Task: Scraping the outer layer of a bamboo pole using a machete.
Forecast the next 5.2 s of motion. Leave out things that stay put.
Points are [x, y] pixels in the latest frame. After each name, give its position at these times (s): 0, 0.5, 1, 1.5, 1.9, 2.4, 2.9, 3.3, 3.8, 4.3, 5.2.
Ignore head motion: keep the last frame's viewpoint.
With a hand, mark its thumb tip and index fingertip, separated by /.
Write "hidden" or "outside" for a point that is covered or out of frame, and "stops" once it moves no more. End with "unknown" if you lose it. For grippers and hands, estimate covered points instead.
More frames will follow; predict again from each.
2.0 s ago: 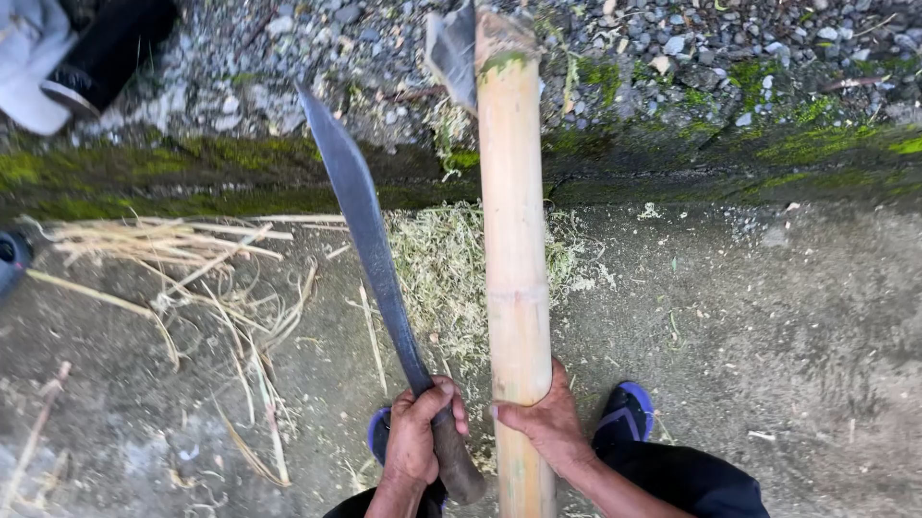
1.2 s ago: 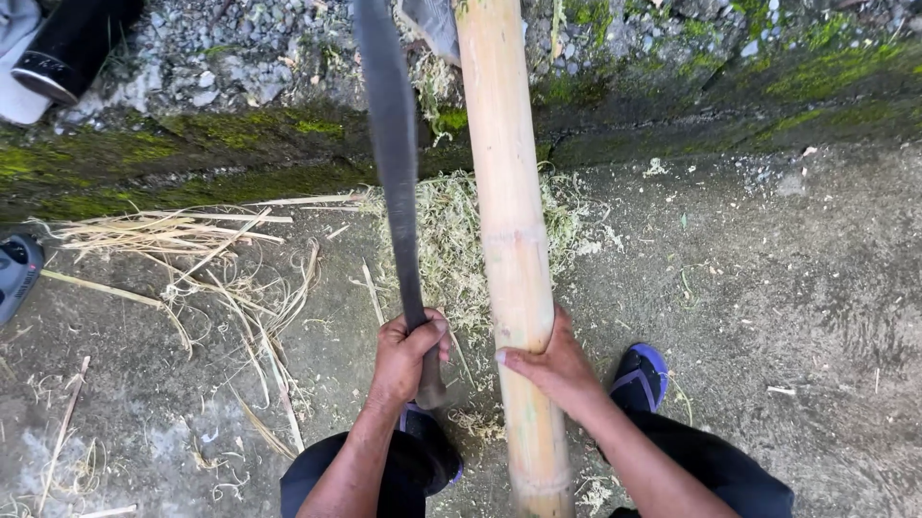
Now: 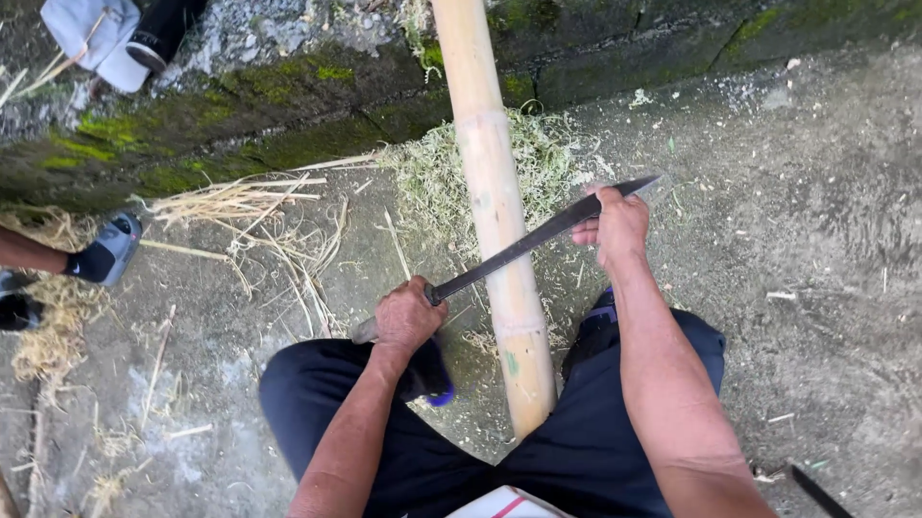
machete with wooden handle: [511, 252] [509, 270] [511, 306] [524, 294] [494, 263] [461, 110] [469, 133] [482, 238] [478, 197] [467, 138] [475, 205]
left hand: [443, 304]/[426, 291] [430, 304]/[422, 307] [438, 334]/[430, 324] [437, 313]/[431, 303] [449, 292]/[447, 302] [430, 136]/[411, 154] [436, 154]/[414, 178] [452, 251]/[430, 273] [443, 212]/[423, 236] [439, 160]/[413, 178] [446, 214]/[422, 236]
right hand: [599, 188]/[592, 194] [618, 207]/[603, 219] [623, 252]/[610, 263] [599, 269]/[606, 301] [573, 235]/[588, 233] [527, 95]/[548, 79] [541, 117]/[563, 102] [550, 227]/[577, 220] [535, 178]/[571, 173] [539, 125]/[564, 102] [546, 188]/[579, 185]

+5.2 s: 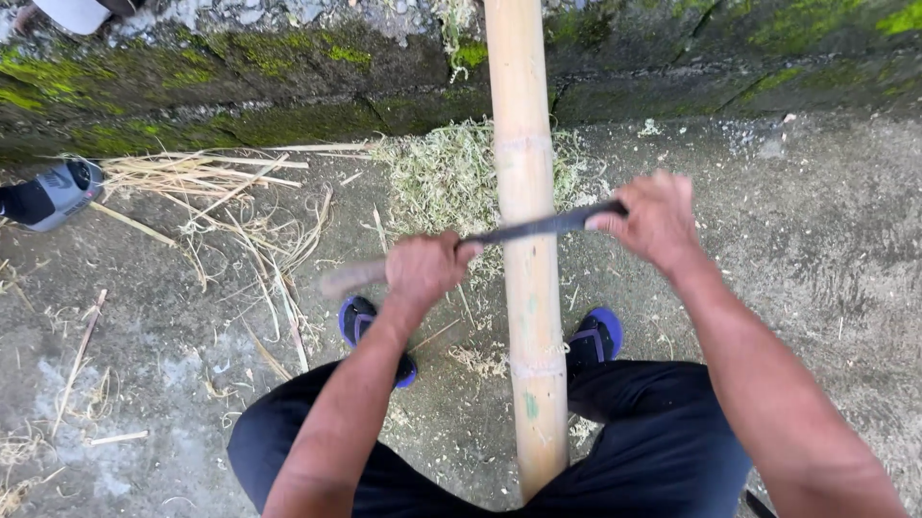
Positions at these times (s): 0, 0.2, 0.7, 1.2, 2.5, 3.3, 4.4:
machete with wooden handle: [510, 233] [505, 155] [511, 331] [506, 163] [490, 168] [492, 354] [509, 315]
left hand: [480, 243]/[446, 261] [478, 170]/[443, 181] [487, 342]/[453, 350] [480, 175]/[444, 190] [449, 190]/[420, 211] [461, 366]/[434, 360] [476, 328]/[445, 340]
right hand: [589, 224]/[619, 223] [585, 154]/[611, 145] [589, 325]/[611, 301] [585, 156]/[614, 153] [558, 160]/[582, 145] [565, 353]/[587, 323] [584, 314]/[604, 292]

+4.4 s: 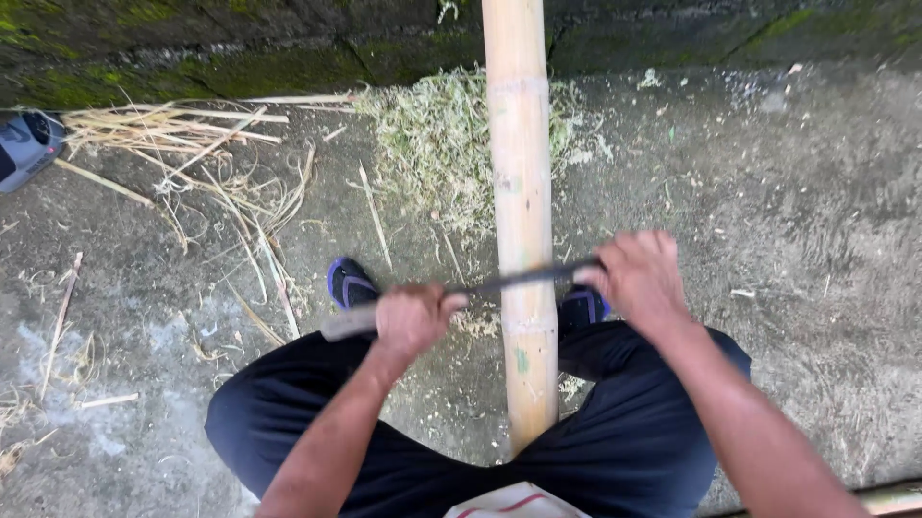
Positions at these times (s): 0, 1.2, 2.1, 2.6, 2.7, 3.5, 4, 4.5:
machete with wooden handle: [498, 283] [502, 231] [498, 298] [489, 107] [488, 133] [484, 145] [484, 167] [479, 105]
left hand: [464, 297]/[434, 310] [480, 241]/[441, 263] [486, 314]/[452, 323] [472, 127]/[435, 141] [469, 150]/[434, 163] [462, 168]/[426, 188] [455, 181]/[419, 197] [447, 137]/[411, 157]
right hand: [576, 281]/[597, 259] [587, 224]/[617, 211] [587, 286]/[610, 272] [581, 108]/[606, 96] [575, 125]/[603, 117] [571, 153]/[594, 144] [571, 154]/[597, 142] [561, 102]/[587, 91]

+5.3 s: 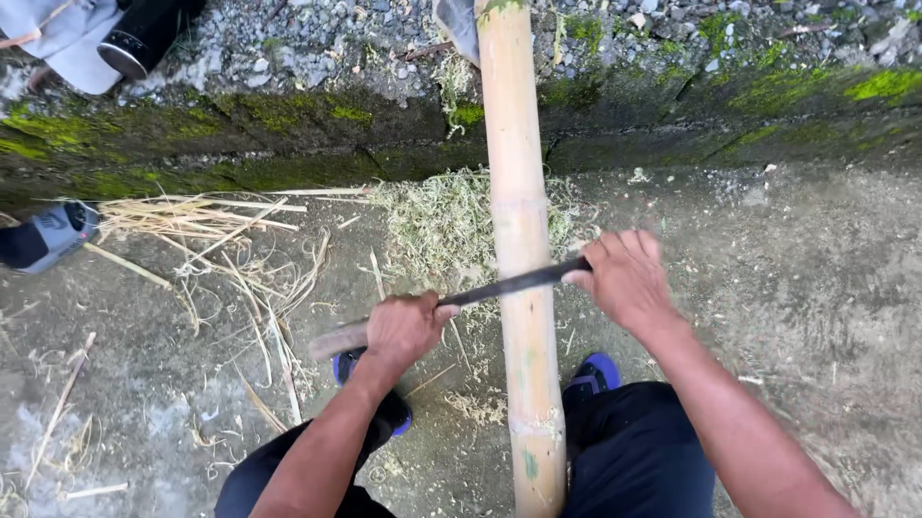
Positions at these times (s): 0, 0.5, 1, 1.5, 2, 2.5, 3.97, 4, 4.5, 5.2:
machete with wooden handle: [490, 291] [489, 220] [493, 205] [489, 215] [436, 284] [366, 301] [393, 270] [393, 267] [400, 270] [468, 283]
left hand: [456, 299]/[427, 310] [465, 236]/[433, 251] [458, 228]/[426, 243] [462, 237]/[432, 247] [426, 337]/[420, 343] [376, 318]/[383, 337] [411, 294]/[411, 302] [410, 294]/[410, 302] [414, 297]/[414, 306] [458, 337]/[453, 342]
right hand: [557, 271]/[584, 256] [570, 208]/[589, 194] [564, 197]/[584, 185] [566, 201]/[582, 186] [565, 228]/[595, 186] [492, 200]/[549, 164] [446, 373]/[442, 355] [446, 373]/[442, 354] [461, 312]/[456, 292] [460, 267]/[450, 274]

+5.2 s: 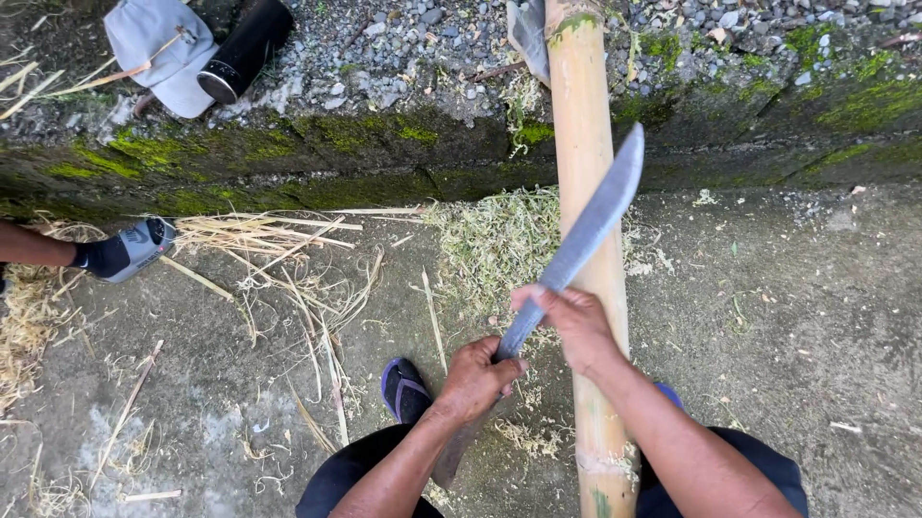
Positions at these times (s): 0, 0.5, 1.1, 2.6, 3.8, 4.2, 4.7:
machete with wooden handle: [536, 305] [550, 320] [520, 310] [576, 346] [605, 334] [597, 242] [607, 226]
left hand: [522, 362]/[516, 366] [525, 371]/[508, 376] [511, 352]/[502, 368] [542, 388]/[532, 391] [563, 358]/[532, 367] [556, 263]/[523, 277] [557, 250]/[531, 261]
right hand: [531, 288]/[519, 296] [779, 196]/[759, 209] [729, 212]/[734, 224] [709, 232]/[670, 241] [677, 335]/[694, 291] [678, 250]/[697, 224] [670, 232]/[690, 197]

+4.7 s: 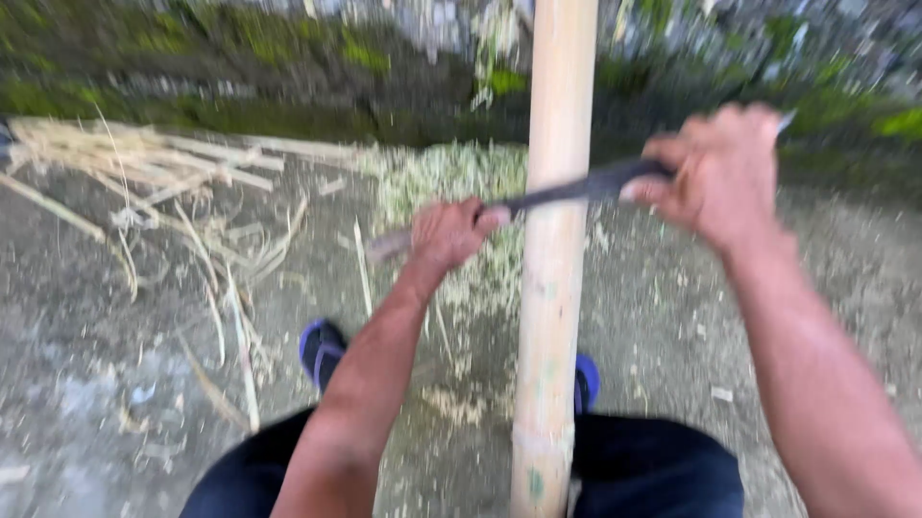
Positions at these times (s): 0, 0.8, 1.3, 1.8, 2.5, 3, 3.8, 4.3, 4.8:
machete with wooden handle: [565, 191] [561, 199] [551, 259] [528, 414] [519, 381] [530, 219] [534, 406] [530, 223] [526, 267]
left hand: [511, 213]/[480, 221] [512, 217]/[483, 219] [499, 277]/[470, 283] [493, 426]/[465, 420] [487, 394]/[451, 399] [508, 235]/[463, 241] [519, 429]/[471, 426] [522, 242]/[477, 250] [524, 278]/[484, 292]
right hand: [628, 204]/[651, 169] [626, 198]/[650, 164] [612, 271]/[631, 241] [601, 431]/[613, 379] [600, 390]/[603, 357] [611, 225]/[626, 211] [613, 403]/[625, 372] [613, 226]/[631, 205] [605, 260]/[624, 236]

